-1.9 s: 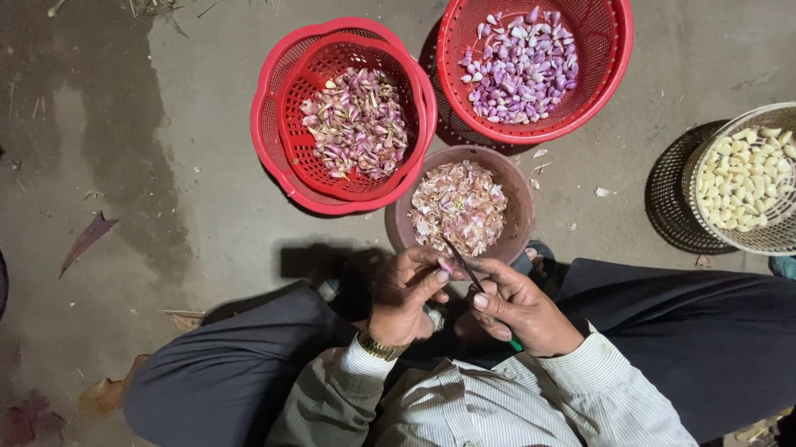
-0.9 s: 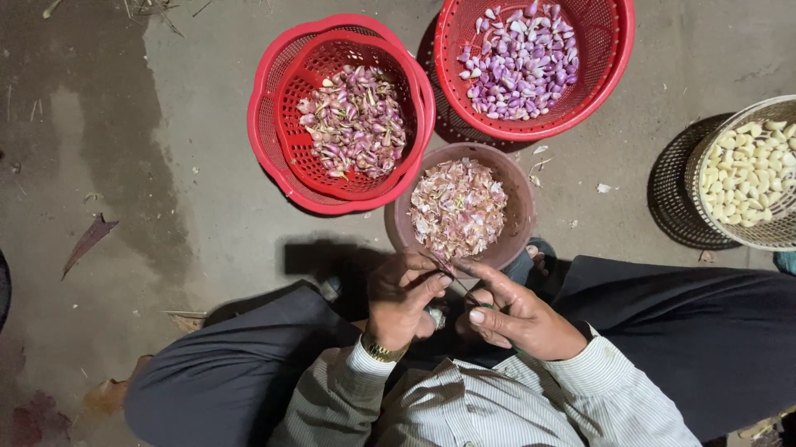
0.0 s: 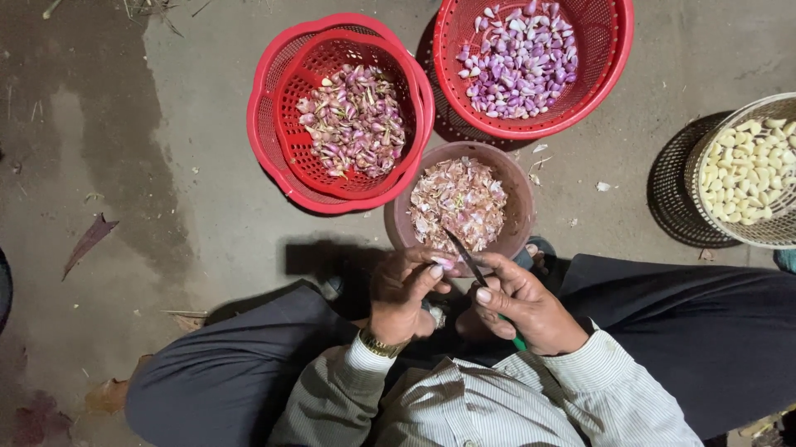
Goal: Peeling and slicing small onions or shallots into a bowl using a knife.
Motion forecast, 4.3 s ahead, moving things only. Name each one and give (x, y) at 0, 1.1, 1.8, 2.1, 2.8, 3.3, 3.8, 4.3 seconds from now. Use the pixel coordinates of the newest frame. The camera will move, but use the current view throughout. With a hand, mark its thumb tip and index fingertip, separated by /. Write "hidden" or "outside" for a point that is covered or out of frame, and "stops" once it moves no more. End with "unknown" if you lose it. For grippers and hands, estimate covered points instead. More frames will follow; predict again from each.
green-handled knife: (483, 283) (475, 291) (480, 290) (469, 294) (481, 284) (488, 276) (502, 252) (494, 256)
left hand: (438, 267)/(441, 259) (450, 271)/(443, 266) (439, 268)/(430, 256) (440, 270)/(424, 266) (441, 266)/(439, 256) (446, 265)/(439, 250) (422, 154)/(412, 128) (387, 169)/(387, 173)
right hand: (482, 295)/(470, 260) (474, 304)/(458, 261) (477, 300)/(464, 256) (474, 310)/(457, 267) (479, 294)/(468, 259) (483, 280)/(475, 245) (497, 251)/(498, 263) (478, 279)/(473, 239)

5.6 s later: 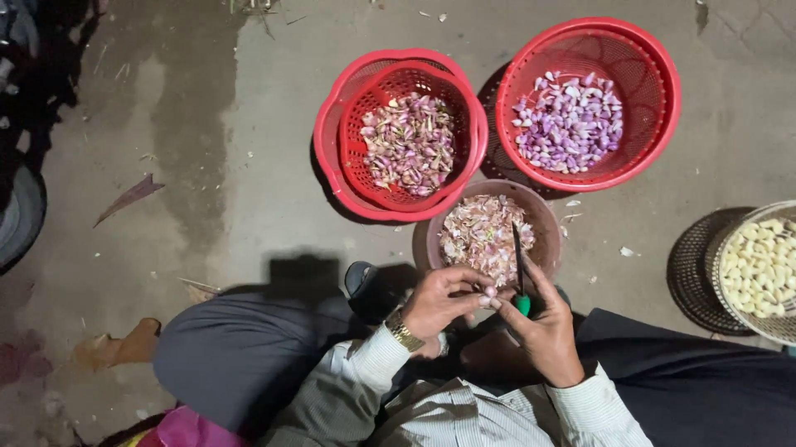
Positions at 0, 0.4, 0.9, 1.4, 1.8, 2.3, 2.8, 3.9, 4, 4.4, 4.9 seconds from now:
green-handled knife: (521, 283) (519, 291) (533, 287) (537, 291) (516, 304) (503, 319) (510, 319) (505, 320) (504, 318) (507, 324) (501, 316)
left hand: (484, 304)/(489, 285) (483, 302)/(483, 290) (490, 294)/(489, 282) (488, 293)/(493, 279) (490, 295)/(490, 278) (481, 300)/(468, 290) (493, 300)/(486, 290) (489, 297)/(476, 291) (494, 299)/(482, 295) (482, 293)/(473, 285) (482, 293)/(472, 281)
right hand: (496, 309)/(519, 258) (495, 313)/(515, 263) (497, 313)/(531, 257) (512, 305)/(533, 259) (517, 313)/(509, 275) (505, 333)/(495, 287) (508, 323)/(498, 287) (503, 331)/(493, 290) (503, 328)/(494, 288) (511, 328)/(500, 288) (506, 333)/(495, 287)

